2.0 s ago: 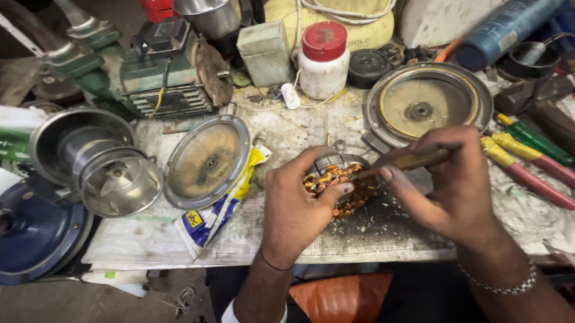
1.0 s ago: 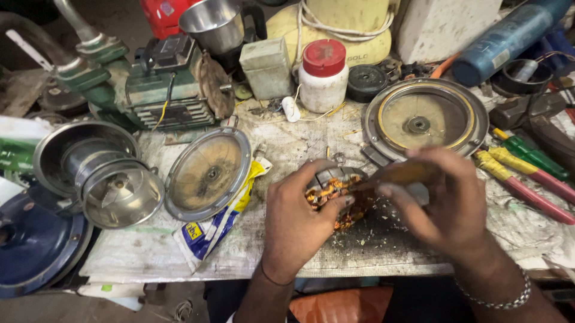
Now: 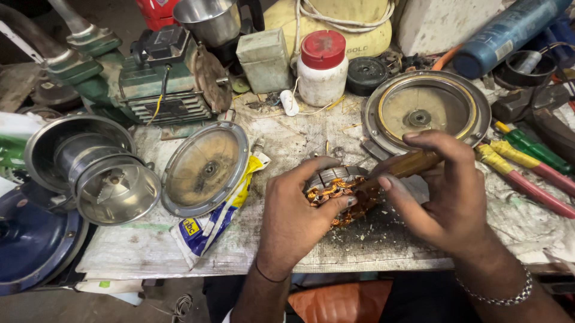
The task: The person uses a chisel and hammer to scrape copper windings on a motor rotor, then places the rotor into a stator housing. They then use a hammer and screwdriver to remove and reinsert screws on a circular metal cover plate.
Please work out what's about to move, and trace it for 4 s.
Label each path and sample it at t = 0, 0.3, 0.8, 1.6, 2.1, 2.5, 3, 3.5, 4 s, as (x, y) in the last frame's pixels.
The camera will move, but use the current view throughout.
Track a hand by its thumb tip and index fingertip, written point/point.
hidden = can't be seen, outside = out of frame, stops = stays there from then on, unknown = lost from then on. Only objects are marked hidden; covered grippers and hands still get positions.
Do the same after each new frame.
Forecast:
copper-wound motor rotor: (343, 195) (344, 194) (343, 193) (338, 195) (324, 196) (348, 196) stops
wooden-handled screwdriver: (404, 165) (406, 165) (403, 167) (431, 156) (417, 165) (424, 160) (410, 157) (405, 159) (403, 167)
left hand: (351, 201)/(339, 163) (351, 202)/(339, 164) (352, 201)/(325, 151) (350, 205)/(332, 155) (333, 205)/(321, 160) (359, 205)/(343, 154) (362, 207)/(347, 160) (360, 205)/(349, 165) (362, 204)/(352, 166)
right hand: (388, 182)/(418, 136) (393, 182)/(427, 137) (386, 188)/(415, 144) (413, 162)/(461, 121) (400, 175)/(449, 130) (409, 168)/(462, 115) (399, 175)/(442, 113) (398, 181)/(425, 128) (389, 187)/(416, 140)

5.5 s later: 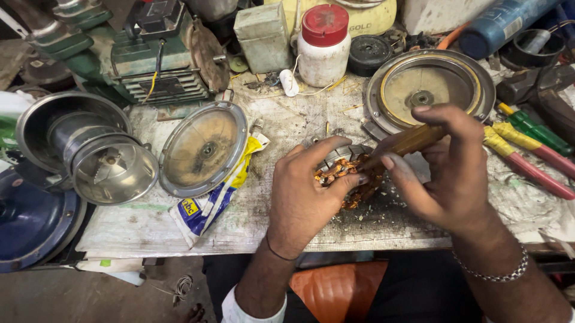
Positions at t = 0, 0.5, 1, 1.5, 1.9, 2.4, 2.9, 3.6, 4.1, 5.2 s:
wooden-handled screwdriver: (406, 143) (410, 143) (404, 154) (411, 140) (411, 139) (414, 143) (415, 151) (406, 149) (412, 144) (412, 147)
right hand: (390, 160)/(427, 111) (392, 159)/(437, 104) (384, 171)/(412, 123) (394, 155)/(431, 107) (395, 153)/(434, 107) (398, 154)/(444, 112) (396, 171)/(443, 128) (390, 171)/(426, 124) (394, 161)/(439, 112) (392, 163)/(435, 117)

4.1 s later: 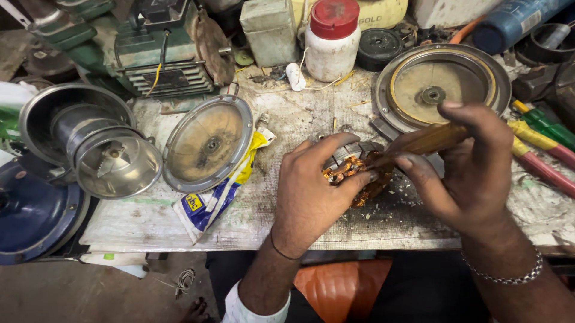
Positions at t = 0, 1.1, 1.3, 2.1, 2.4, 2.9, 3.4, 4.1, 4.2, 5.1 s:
copper-wound motor rotor: (356, 171) (354, 174) (344, 175) (341, 179) (344, 180) (341, 180) (340, 180) (343, 179) stops
wooden-handled screwdriver: (422, 142) (422, 144) (469, 122) (430, 145) (424, 139) (411, 147) (403, 157) (406, 152) (408, 144) (573, 155)
left hand: (369, 179)/(354, 139) (365, 179)/(353, 139) (350, 180)/(334, 147) (351, 189)/(335, 152) (355, 189)/(336, 154) (350, 186)/(334, 159) (353, 187)/(338, 163) (351, 188)/(335, 159) (355, 187)/(336, 160) (369, 185)/(332, 157)
right hand: (403, 158)/(452, 108) (400, 161)/(448, 113) (448, 127)/(524, 85) (406, 160)/(473, 117) (404, 153)/(452, 99) (393, 164)/(434, 109) (385, 175)/(418, 127) (387, 172)/(420, 123) (393, 166)/(429, 113) (531, 163)/(557, 159)

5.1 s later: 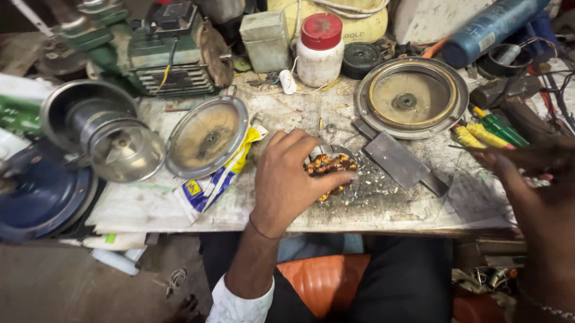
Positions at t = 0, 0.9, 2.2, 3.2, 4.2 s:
copper-wound motor rotor: (329, 170) (311, 179) (327, 191) (302, 197) (307, 208)
round metal cover plate with grey rim: (208, 137) (208, 137) (208, 137) (208, 137) (335, 80)
round metal housing with brass-coloured ring: (411, 97) (411, 97) (426, 85) (401, 100) (418, 95)
left hand: (350, 178)/(319, 153) (347, 179)/(292, 153) (367, 210)/(295, 149) (341, 211)/(262, 174) (363, 225)/(252, 189)
right hand: (492, 163)/(514, 160) (436, 121)/(490, 82) (463, 97)/(487, 68) (406, 107)/(416, 73) (391, 78)/(394, 68)

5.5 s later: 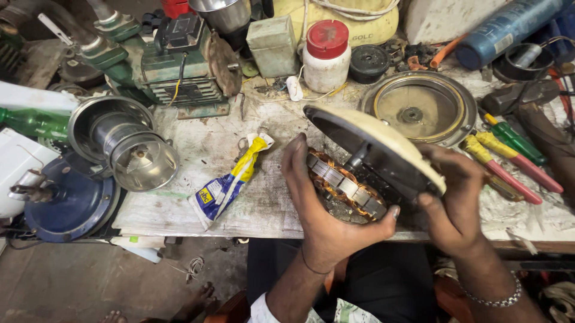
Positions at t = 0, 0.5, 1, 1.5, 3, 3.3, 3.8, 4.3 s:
copper-wound motor rotor: (344, 185) (360, 169) (364, 162) (371, 174) (343, 172) (348, 170) (342, 162) (339, 158)
round metal cover plate with grey rim: (377, 151) (371, 155) (361, 159) (363, 165) (319, 173) (323, 171) (318, 165) (314, 161)
wooden-handled hammer: (531, 117) (531, 117) (531, 117) (531, 117) (531, 117) (538, 118) (526, 106) (488, 136)
left hand: (393, 209)/(302, 149) (404, 199)/(313, 127) (322, 152)/(278, 117) (325, 161)/(368, 154) (306, 147)/(356, 133) (310, 147)/(360, 134) (303, 139)/(353, 123) (304, 143)/(352, 128)
right hand: (419, 196)/(440, 159) (401, 208)/(392, 145) (406, 175)/(386, 155) (419, 153)/(392, 136) (561, 135)/(574, 144) (530, 135)/(556, 137) (544, 111)/(557, 101) (476, 161)/(477, 145)

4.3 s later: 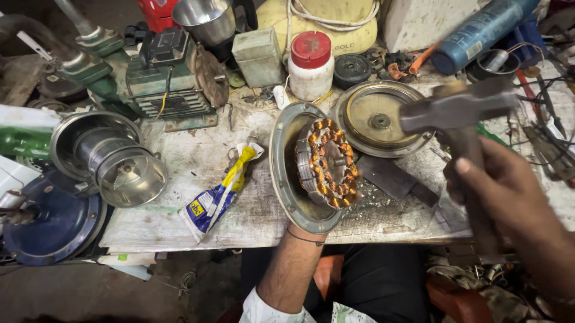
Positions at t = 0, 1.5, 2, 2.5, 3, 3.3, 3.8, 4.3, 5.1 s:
copper-wound motor rotor: (328, 163) (322, 163) (310, 164) (312, 170) (285, 180) (274, 182) (281, 172) (285, 167) (308, 165)
round metal cover plate with grey rim: (304, 168) (298, 168) (288, 169) (292, 174) (270, 184) (259, 186) (268, 174) (270, 169) (294, 163)
wooden-handled hammer: (464, 139) (497, 167) (485, 159) (390, 170) (355, 148) (343, 150) (349, 156) (359, 162) (367, 170)
left hand: (293, 150)/(339, 133) (291, 159)/(324, 141) (279, 157)/(313, 139) (273, 171)/(311, 148) (255, 171)/(298, 158) (244, 175)/(293, 158) (259, 163)/(303, 149) (257, 161)/(301, 143) (278, 147)/(335, 143)
right hand: (457, 161)/(457, 145) (457, 187)/(462, 162) (453, 174)/(457, 163) (386, 191)/(391, 154) (368, 167)/(364, 132) (363, 160)/(349, 133) (366, 174)/(358, 145) (383, 184)/(391, 155) (377, 184)/(375, 150)

